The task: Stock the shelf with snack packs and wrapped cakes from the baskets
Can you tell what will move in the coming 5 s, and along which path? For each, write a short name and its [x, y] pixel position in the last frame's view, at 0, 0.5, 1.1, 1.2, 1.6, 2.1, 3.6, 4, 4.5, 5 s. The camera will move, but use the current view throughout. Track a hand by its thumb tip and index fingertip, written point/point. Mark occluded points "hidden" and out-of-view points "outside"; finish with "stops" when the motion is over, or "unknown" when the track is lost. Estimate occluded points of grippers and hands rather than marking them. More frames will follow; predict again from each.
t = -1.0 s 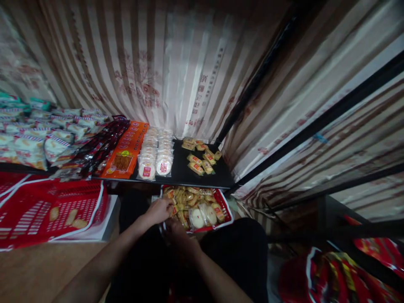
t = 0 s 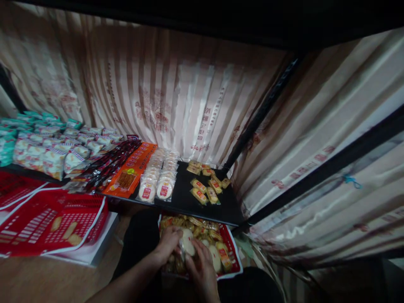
round white rice cracker pack with red label: [187, 244] [190, 231] [184, 230] [182, 231] [176, 222] [160, 199] [164, 193] stops
left hand: [180, 234]/[183, 237] [182, 216]/[182, 226] [178, 230]/[177, 230] [176, 230]/[175, 229] [168, 223]/[169, 223] [153, 208]/[154, 198] [148, 199]/[148, 187] [151, 196]/[149, 183] [156, 194]/[156, 181] [159, 194]/[162, 184]
right hand: [189, 256]/[191, 243] [197, 240]/[194, 236] [191, 235]/[189, 231] [190, 235]/[189, 231] [180, 227]/[181, 223] [165, 202]/[167, 199] [166, 196]/[175, 192] stops

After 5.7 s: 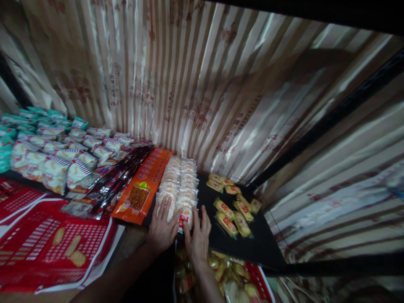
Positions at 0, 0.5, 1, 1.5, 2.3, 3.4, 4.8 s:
round white rice cracker pack with red label: [233, 297] [233, 297] [233, 297] [233, 297] [233, 297] outside [197, 266]
left hand: [178, 223]/[182, 209] [177, 222]/[181, 210] [177, 222]/[181, 209] [176, 221]/[180, 211] [198, 274]/[207, 262] outside [188, 272]/[187, 266]
right hand: [187, 222]/[194, 207] [184, 218]/[191, 205] [183, 218]/[190, 204] [182, 217]/[190, 204] [216, 267]/[215, 252] outside/[258, 298] [204, 287]/[202, 278]

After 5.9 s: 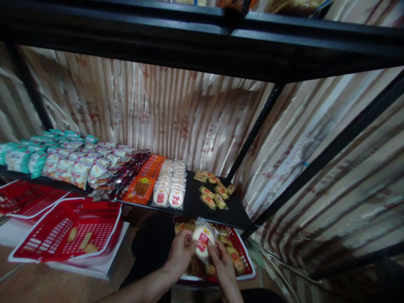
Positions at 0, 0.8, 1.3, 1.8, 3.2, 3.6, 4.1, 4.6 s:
round white rice cracker pack with red label: [203, 241] [196, 216] [194, 216] [181, 208] [172, 200] [173, 195] stops
left hand: [198, 241]/[195, 241] [190, 221]/[189, 217] [187, 222]/[187, 216] [175, 217]/[175, 211] [167, 203]/[165, 194] [165, 203]/[165, 195] [164, 202]/[165, 195] [170, 205]/[173, 200]
right hand: [210, 242]/[207, 239] [202, 220]/[201, 220] [199, 220]/[199, 220] [186, 210]/[186, 210] [174, 205]/[174, 199] [176, 200]/[175, 197] [174, 201]/[175, 199] [179, 199]/[180, 193]

